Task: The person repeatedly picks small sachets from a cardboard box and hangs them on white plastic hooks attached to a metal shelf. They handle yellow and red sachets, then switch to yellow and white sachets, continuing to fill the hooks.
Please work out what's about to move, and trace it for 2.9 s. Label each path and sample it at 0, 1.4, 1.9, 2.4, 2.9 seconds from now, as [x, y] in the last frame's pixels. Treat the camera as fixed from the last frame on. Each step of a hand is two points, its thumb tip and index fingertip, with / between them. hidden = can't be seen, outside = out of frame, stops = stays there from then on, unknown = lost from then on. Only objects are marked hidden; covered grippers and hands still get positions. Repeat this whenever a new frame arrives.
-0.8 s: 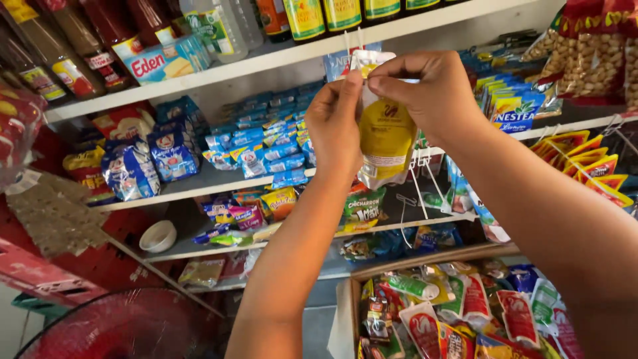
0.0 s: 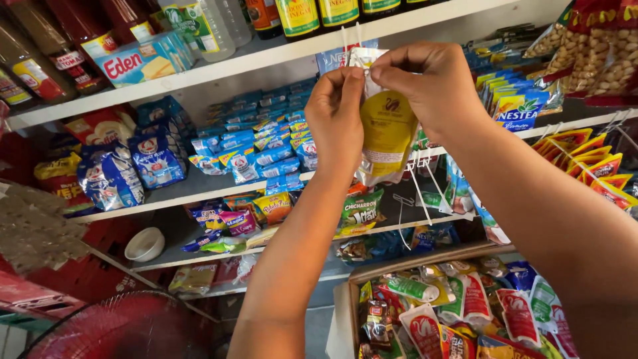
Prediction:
yellow and white sachet: [385, 122] [368, 128] hidden hidden hidden
left hand: [356, 74]/[361, 79] [363, 157]/[351, 150] [498, 302]/[501, 295] [448, 297]/[449, 282] [438, 287]/[437, 271]
right hand: [378, 74]/[377, 70] [426, 148]/[429, 149] [502, 298]/[503, 296] [472, 333]/[470, 326] [459, 330]/[456, 319]

